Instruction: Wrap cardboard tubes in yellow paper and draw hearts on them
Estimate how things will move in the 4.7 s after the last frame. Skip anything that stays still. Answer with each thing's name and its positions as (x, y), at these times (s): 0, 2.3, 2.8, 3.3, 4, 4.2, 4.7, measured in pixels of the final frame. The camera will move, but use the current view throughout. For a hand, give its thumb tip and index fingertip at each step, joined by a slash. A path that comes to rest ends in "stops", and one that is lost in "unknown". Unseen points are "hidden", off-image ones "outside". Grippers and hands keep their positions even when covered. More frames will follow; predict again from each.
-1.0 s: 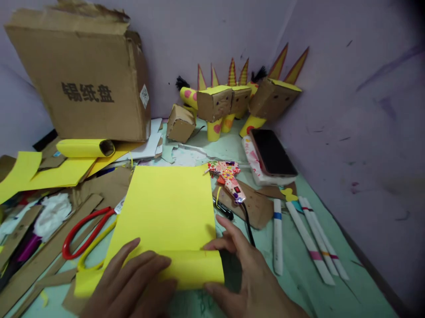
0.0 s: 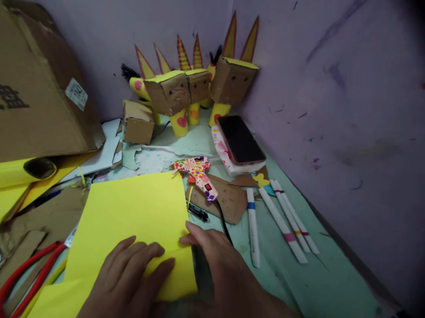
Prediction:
yellow paper sheet with cardboard tube: (129, 238) (136, 242) (138, 245) (139, 248) (134, 264) (129, 268) (132, 267)
right hand: (177, 313)/(183, 224) (184, 248)/(185, 215) (221, 259)/(216, 206) (222, 275)/(219, 210) (189, 309)/(178, 262) (186, 310)/(175, 264) (185, 314)/(174, 276)

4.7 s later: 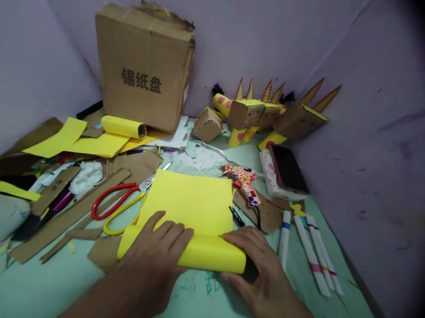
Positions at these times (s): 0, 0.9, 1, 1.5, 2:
yellow paper sheet with cardboard tube: (187, 221) (196, 210) (195, 209) (191, 212) (195, 232)
left hand: (181, 258)/(195, 237) (196, 241)/(206, 223) (197, 241)/(206, 223) (195, 238)/(205, 222) (178, 245)/(186, 207)
right hand: (223, 272)/(224, 239) (227, 254)/(231, 223) (227, 254)/(230, 224) (223, 254)/(228, 223) (240, 242)/(232, 225)

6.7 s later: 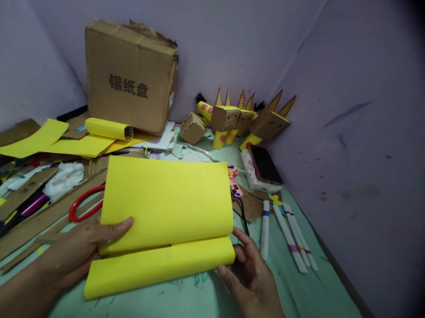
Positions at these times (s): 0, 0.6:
right hand: (219, 259)/(230, 228) (260, 230)/(271, 218)

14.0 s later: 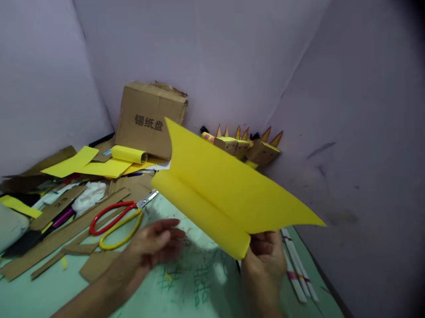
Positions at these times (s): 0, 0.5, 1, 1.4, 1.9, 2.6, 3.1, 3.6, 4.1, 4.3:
yellow paper sheet with cardboard tube: (216, 194) (188, 210) (187, 219) (186, 224) (164, 200) (158, 200) (183, 205) (187, 209) (182, 211) (186, 214)
left hand: (172, 231)/(176, 222) (185, 221)/(186, 213) (188, 225)/(191, 217) (189, 229)/(193, 222) (166, 211)/(168, 202) (170, 216)/(174, 200) (176, 216)/(176, 204) (170, 216)/(169, 196) (172, 219)/(170, 197) (169, 217)/(165, 194)
right hand: (232, 232)/(251, 221) (200, 246)/(212, 229) (194, 249)/(210, 214) (193, 251)/(205, 213) (228, 240)/(236, 230) (197, 245)/(198, 240) (190, 255)/(190, 273) (190, 251)/(189, 271) (207, 249)/(201, 225) (201, 249)/(203, 224)

